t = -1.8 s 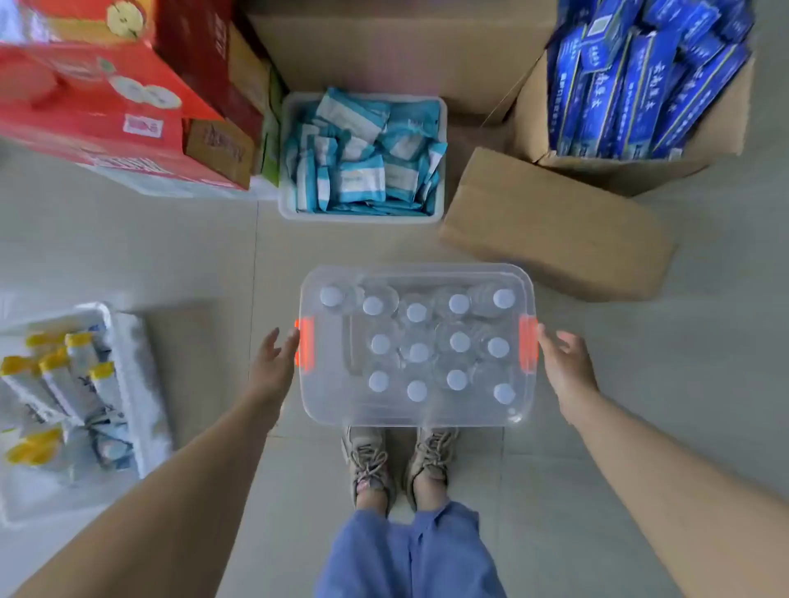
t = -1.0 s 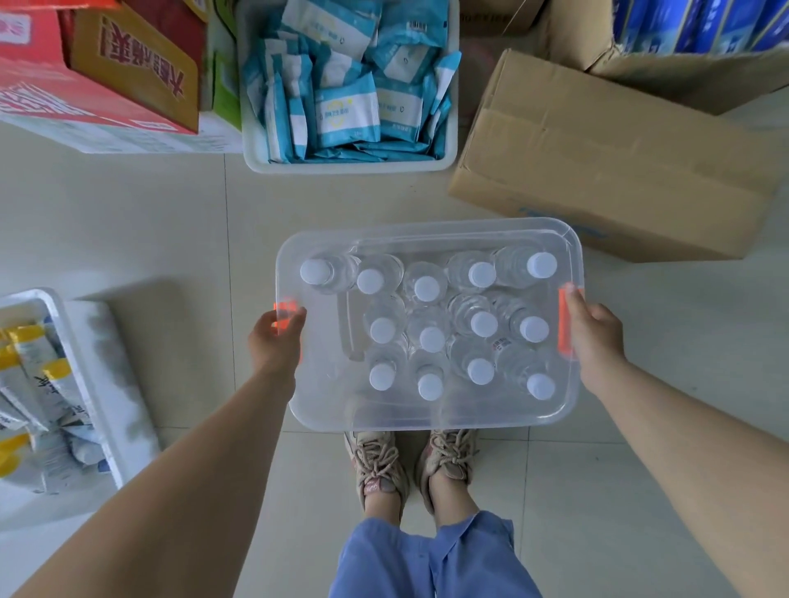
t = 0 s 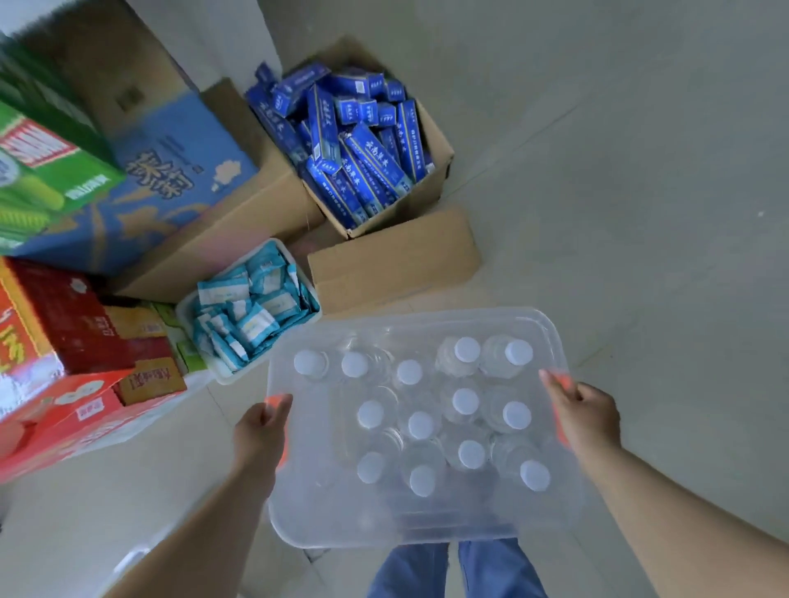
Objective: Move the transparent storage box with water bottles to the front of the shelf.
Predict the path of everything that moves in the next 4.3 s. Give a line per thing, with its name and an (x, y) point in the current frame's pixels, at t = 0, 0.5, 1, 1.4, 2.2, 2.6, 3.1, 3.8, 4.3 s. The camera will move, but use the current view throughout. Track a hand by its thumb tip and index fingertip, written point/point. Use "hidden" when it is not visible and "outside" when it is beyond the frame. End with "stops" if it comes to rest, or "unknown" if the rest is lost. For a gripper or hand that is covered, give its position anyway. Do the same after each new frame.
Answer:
transparent storage box with orange handles: (425, 427) (578, 330) (674, 154) (715, 59) outside outside outside outside outside
left hand: (285, 396)/(271, 423) (415, 245)/(409, 270) (521, 72)/(518, 103) outside/(571, 10) outside outside outside outside outside
right hand: (544, 374)/(570, 413) (750, 283)/(782, 340) outside outside outside outside outside outside outside

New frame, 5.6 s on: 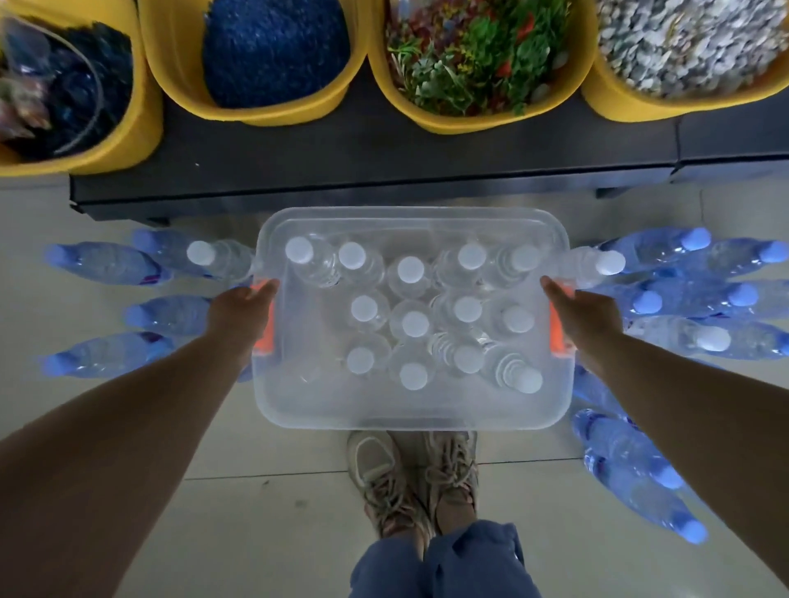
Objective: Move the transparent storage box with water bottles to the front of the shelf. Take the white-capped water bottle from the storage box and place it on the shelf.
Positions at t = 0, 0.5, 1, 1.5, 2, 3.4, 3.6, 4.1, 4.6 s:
white-capped water bottle: (509, 318) (509, 318) (509, 318) (509, 318) (491, 321) hidden hidden hidden hidden
left hand: (271, 277)/(263, 302) (277, 289)/(268, 317) (322, 321)/(296, 278) (391, 339)/(378, 305) (377, 330)/(361, 304) unknown
right hand: (547, 275)/(558, 314) (530, 284)/(545, 317) (530, 303)/(550, 283) (489, 336)/(493, 302) (488, 331)/(493, 308) unknown

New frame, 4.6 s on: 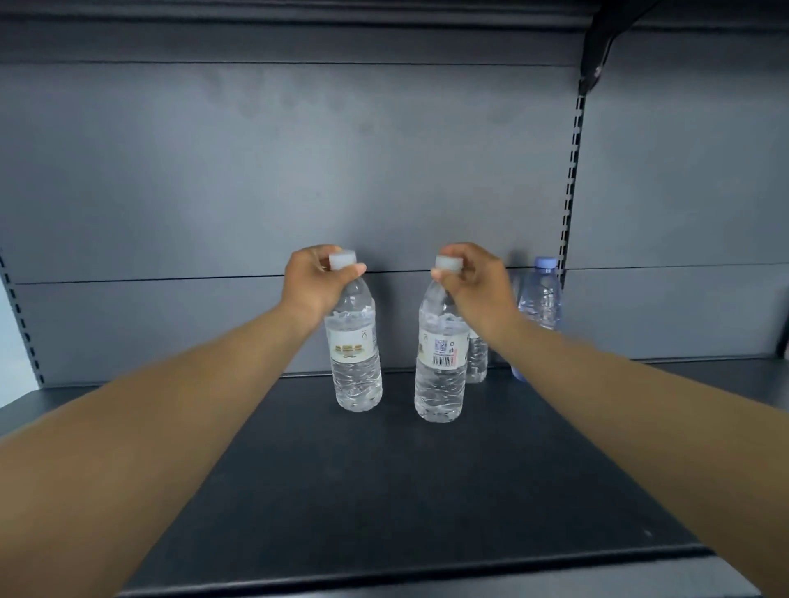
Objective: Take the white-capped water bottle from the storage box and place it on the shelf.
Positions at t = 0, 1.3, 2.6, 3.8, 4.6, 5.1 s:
white-capped water bottle: (443, 343) (403, 312) stops
left hand: (364, 265)/(349, 251) (341, 308)/(316, 267) outside outside outside outside
right hand: (430, 270)/(434, 252) (411, 314)/(415, 258) outside outside outside outside

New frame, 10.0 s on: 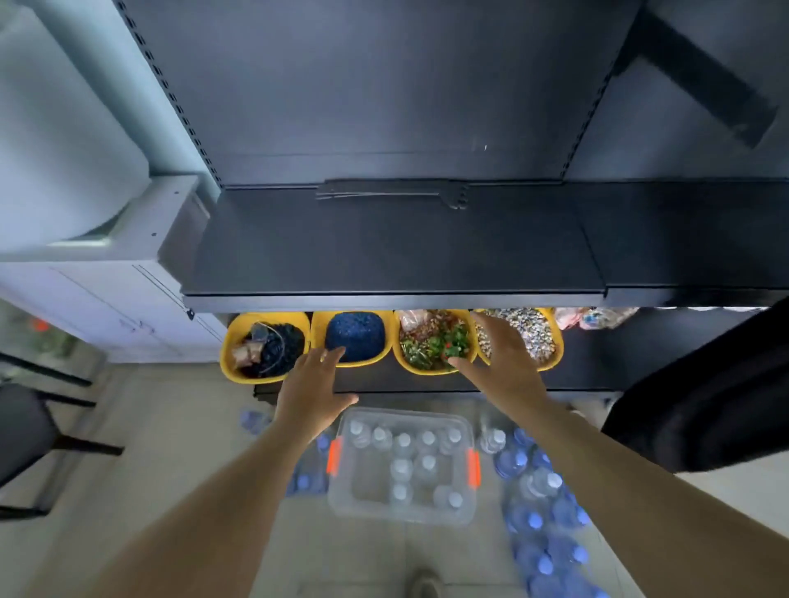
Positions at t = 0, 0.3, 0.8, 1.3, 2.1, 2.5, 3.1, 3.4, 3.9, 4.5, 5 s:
white-capped water bottle: (399, 494) (399, 494) (399, 494) (399, 494) (404, 488) (410, 456) (425, 340) (443, 216) outside outside outside
white-capped water bottle: (449, 498) (449, 498) (449, 498) (449, 498) (447, 482) (462, 454) (489, 336) (539, 195) outside outside outside
left hand: (357, 391)/(339, 342) (369, 470)/(352, 433) (403, 502)/(386, 475) (407, 500)/(399, 477) (411, 495)/(407, 475) (422, 457)/(415, 434) (451, 330)/(448, 303) (514, 141)/(503, 106) unknown
right hand: (452, 358)/(472, 313) (441, 437)/(459, 406) (437, 494)/(451, 470) (445, 503)/(452, 481) (440, 486)/(447, 470) (451, 451)/(459, 437) (482, 331)/(494, 304) (575, 106)/(587, 84) unknown

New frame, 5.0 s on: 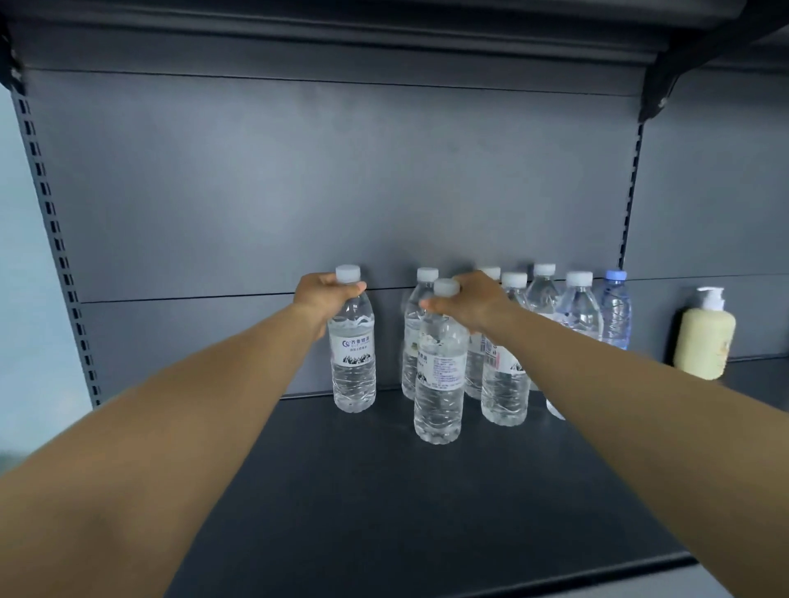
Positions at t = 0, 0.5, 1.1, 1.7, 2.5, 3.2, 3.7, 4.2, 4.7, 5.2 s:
white-capped water bottle: (441, 365) (445, 365) (440, 359) (413, 346) (413, 346) hidden hidden hidden hidden hidden
left hand: (364, 289)/(358, 286) (369, 289)/(361, 287) (351, 313)/(331, 295) (386, 514)/(363, 371) outside outside outside outside outside outside
right hand: (420, 302)/(429, 306) (419, 305)/(426, 305) (433, 300)/(453, 301) (655, 503)/(628, 343) outside outside outside outside outside outside

